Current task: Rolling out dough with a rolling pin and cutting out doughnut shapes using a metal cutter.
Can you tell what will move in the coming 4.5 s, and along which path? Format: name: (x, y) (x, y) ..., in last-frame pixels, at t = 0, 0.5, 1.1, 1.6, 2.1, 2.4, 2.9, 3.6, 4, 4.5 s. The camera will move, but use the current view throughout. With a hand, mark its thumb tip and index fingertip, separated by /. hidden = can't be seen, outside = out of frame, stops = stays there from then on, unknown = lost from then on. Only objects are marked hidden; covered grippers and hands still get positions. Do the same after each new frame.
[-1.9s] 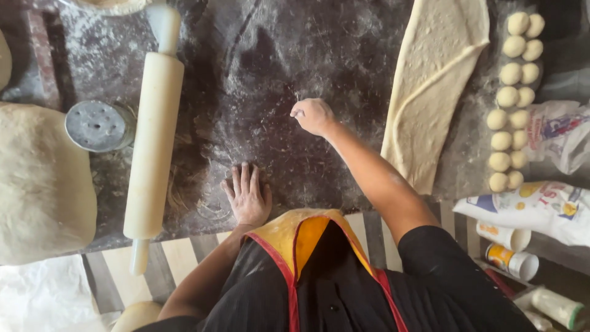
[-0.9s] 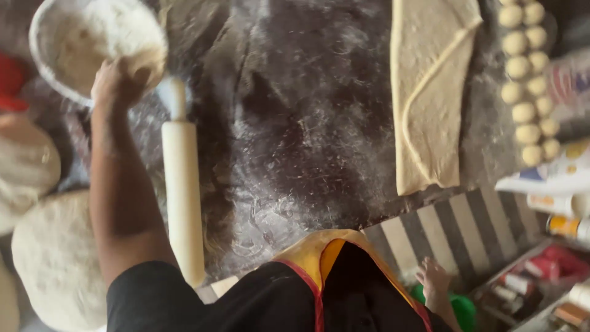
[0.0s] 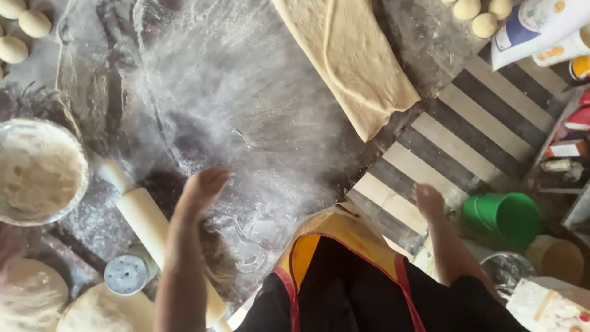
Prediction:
large dough sheet: (343, 51) (343, 51) (343, 51) (343, 51) outside outside outside (343, 49) (371, 30) (404, 27)
left hand: (224, 174)/(224, 172) (237, 184)/(235, 182) (196, 80)/(197, 81) outside outside outside outside (284, 185)/(270, 188) (296, 153)/(286, 150) (325, 165)/(316, 159)
right hand: (414, 187)/(415, 186) (424, 198)/(418, 195) (480, 148)/(477, 159) (429, 66)/(437, 41) (447, 48)/(434, 49) (460, 41)/(449, 44) (429, 80)/(429, 75) (408, 40)/(425, 23) (414, 46)/(415, 40) (519, 14)/(509, 8)

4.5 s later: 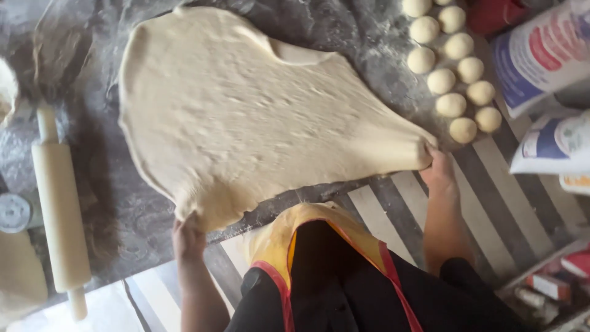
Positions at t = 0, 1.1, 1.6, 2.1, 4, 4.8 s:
large dough sheet: (249, 118) (267, 134) (254, 128) (255, 120) (241, 73) (241, 73)
white rolling pin: (62, 217) (62, 217) (62, 217) (62, 217) (223, 183) (246, 84)
left hand: (190, 214)/(186, 205) (142, 110)/(142, 108) (145, 146)/(142, 147) (128, 164)/(122, 167) (208, 225)/(197, 227) (160, 105)/(157, 103)
right hand: (424, 143)/(421, 134) (361, 10)/(357, 19) (355, 30)/(353, 31) (369, 58)/(362, 59) (341, 98)/(345, 84) outside/(314, 6)

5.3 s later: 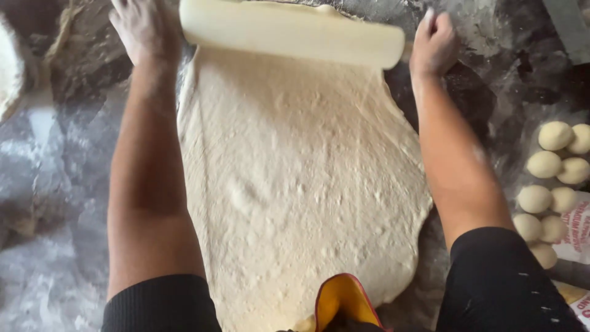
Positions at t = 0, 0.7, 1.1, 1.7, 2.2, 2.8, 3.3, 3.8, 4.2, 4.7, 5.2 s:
white rolling pin: (291, 32) outside (385, 276) (394, 90) outside outside (479, 259) outside outside (471, 97) (438, 252)
left hand: (156, 9)/outside (192, 281)/(190, 271) (216, 185)/(214, 186) (260, 55)/(257, 36) (247, 255)/(250, 244) (236, 228)/(235, 224) (341, 128)/(343, 117) (239, 277)/(237, 268) (242, 255)/(244, 250) (320, 53)/(324, 34) (298, 189)/(294, 175)
right hand: (430, 11)/(430, 25) (397, 270)/(400, 283) (428, 229)/(429, 246) (505, 104)/(506, 111) (457, 298)/(457, 310) outside (487, 283)/(483, 283) outside (440, 315)/(439, 321) (547, 131)/(548, 127) (489, 211)/(490, 213)

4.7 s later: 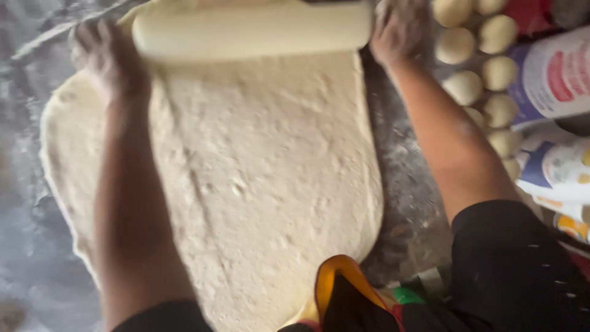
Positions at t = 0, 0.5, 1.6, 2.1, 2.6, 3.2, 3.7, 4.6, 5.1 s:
white rolling pin: (253, 30) (281, 160) (150, 293) (41, 277) (221, 322) (198, 292) (2, 307) (277, 309) (30, 226)
left hand: (123, 52)/(112, 31) (190, 188)/(179, 178) outside outside outside outside outside outside outside
right hand: (385, 16)/(388, 10) (374, 123)/(380, 123) (149, 178)/(169, 175) (35, 157)/(65, 150) (239, 226)/(253, 218) (168, 175)/(182, 171) outside (306, 206)/(315, 205) (4, 62)/(38, 67)

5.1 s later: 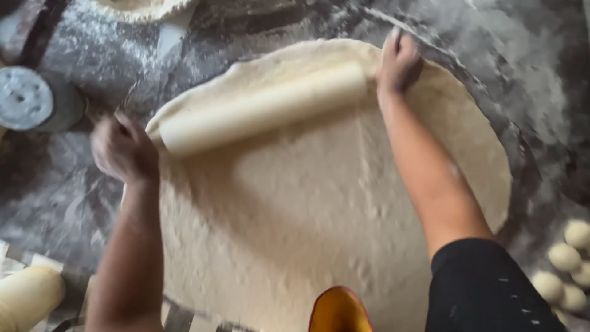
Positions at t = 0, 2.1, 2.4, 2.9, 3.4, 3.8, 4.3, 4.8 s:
white rolling pin: (264, 109) hidden (389, 134) (332, 288) (373, 194) (453, 11) (435, 145) (368, 311)

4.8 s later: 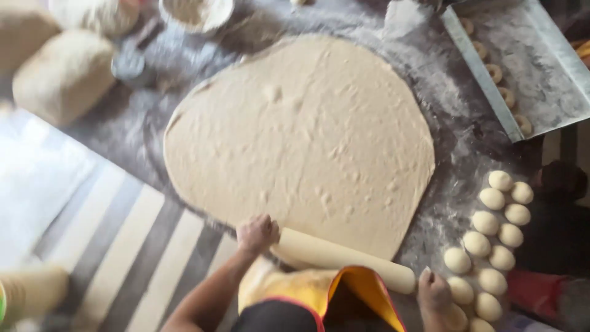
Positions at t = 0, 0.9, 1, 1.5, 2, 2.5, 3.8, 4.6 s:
white rolling pin: (344, 260) (244, 138) (215, 100) (194, 49) (265, 192) (271, 205) (254, 222) (237, 52)
left hand: (273, 221)/(267, 226) (153, 164)/(157, 176) (118, 122)/(123, 135) (80, 47)/(85, 62) (166, 200)/(167, 211) (177, 219)/(180, 230) (164, 241)/(163, 253) (151, 56)/(154, 70)
right hand: (423, 268)/(424, 276) (307, 76)/(314, 86) (283, 40)/(289, 50) (273, 8)/(279, 20) (341, 145)/(348, 152) (349, 144)/(353, 152) (331, 158)/(337, 168) outside/(323, 13)

